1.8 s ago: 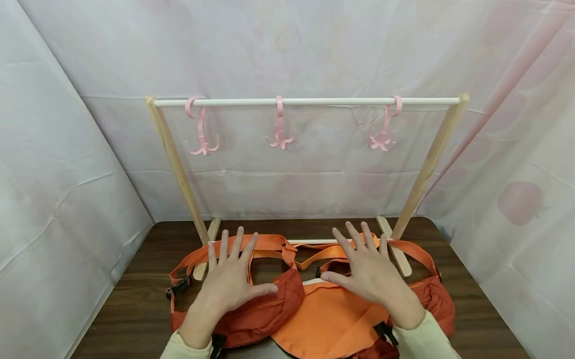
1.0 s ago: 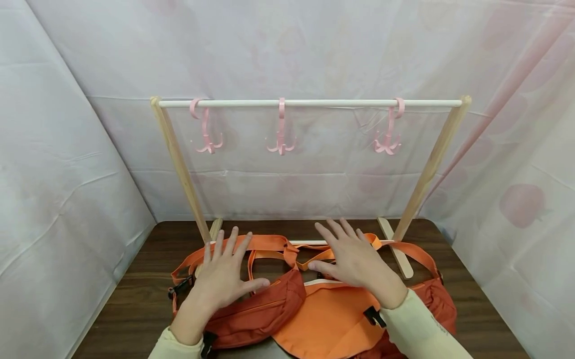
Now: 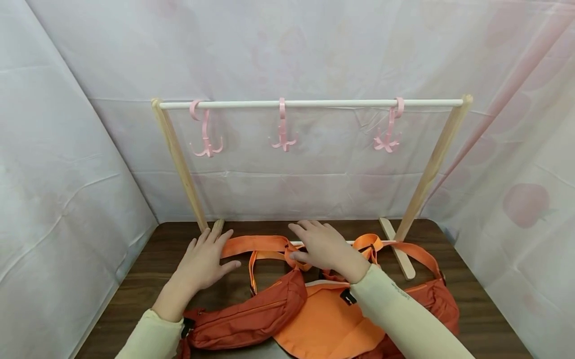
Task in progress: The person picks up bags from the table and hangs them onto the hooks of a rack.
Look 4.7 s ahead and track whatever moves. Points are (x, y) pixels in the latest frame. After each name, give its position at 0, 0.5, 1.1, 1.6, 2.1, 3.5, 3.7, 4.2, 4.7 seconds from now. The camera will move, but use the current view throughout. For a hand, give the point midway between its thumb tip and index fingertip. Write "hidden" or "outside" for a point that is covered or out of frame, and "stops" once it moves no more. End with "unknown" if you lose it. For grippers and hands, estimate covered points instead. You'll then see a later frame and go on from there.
rust-orange waist bag with cord zipper pulls: (250, 318) (250, 318) (250, 318) (247, 320) (246, 321) (245, 336) (244, 338) (237, 341) (218, 339)
left hand: (234, 248) (225, 248) (227, 251) (225, 256) (218, 263) (210, 220) (208, 217) (198, 213) (188, 214)
right hand: (287, 242) (279, 241) (268, 240) (266, 246) (269, 251) (249, 240) (241, 239) (237, 229) (240, 220)

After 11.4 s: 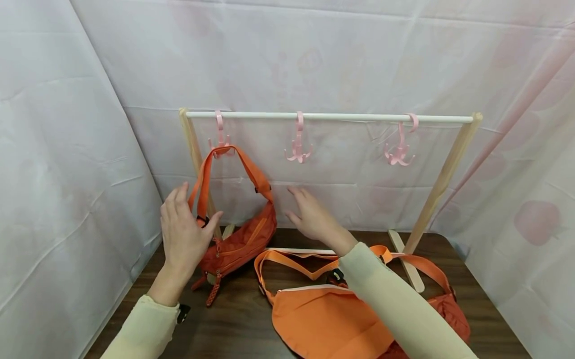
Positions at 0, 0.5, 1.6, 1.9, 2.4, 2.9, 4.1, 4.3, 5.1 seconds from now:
left hand: (201, 200) (215, 206) (268, 237) (279, 246) (288, 255) (288, 260) (281, 264) (280, 260) (277, 231)
right hand: (285, 201) (299, 211) (326, 237) (331, 245) (335, 256) (335, 261) (337, 261) (337, 254) (339, 221)

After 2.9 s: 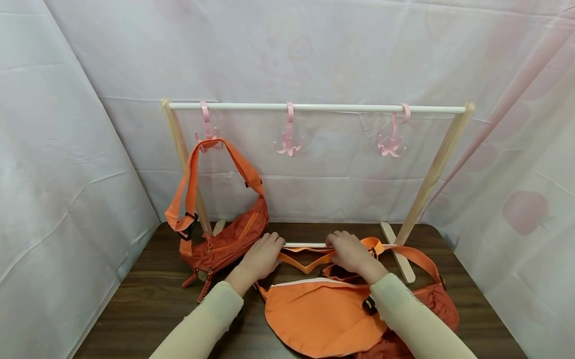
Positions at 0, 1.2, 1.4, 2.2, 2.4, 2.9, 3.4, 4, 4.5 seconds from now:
bright orange waist bag with white zipper: (324, 317) (323, 318) (324, 318) (324, 319) (324, 319) (315, 314) (305, 303) (294, 278) (291, 259)
left hand: (280, 255) (273, 259) (273, 255) (268, 226) (269, 223) (261, 215) (253, 214) (246, 186) (242, 164)
right hand: (328, 255) (329, 255) (330, 248) (331, 215) (330, 213) (320, 209) (322, 196) (321, 176) (319, 164)

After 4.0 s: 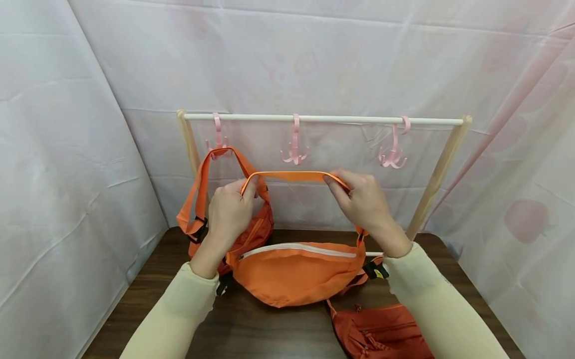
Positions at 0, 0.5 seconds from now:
bright orange waist bag with white zipper: (298, 274) (296, 255)
left hand: (253, 191) (250, 170)
right hand: (324, 182) (323, 171)

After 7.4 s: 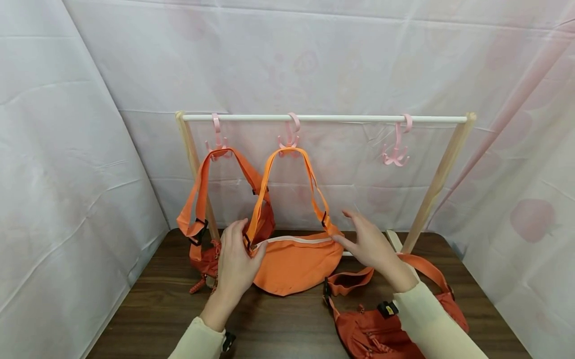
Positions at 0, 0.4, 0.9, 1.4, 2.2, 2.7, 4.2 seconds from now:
left hand: (255, 232) (257, 234) (264, 238) (272, 241) (295, 254) (323, 267) (344, 297)
right hand: (337, 225) (345, 229) (357, 235) (366, 241) (381, 248) (384, 252) (383, 266)

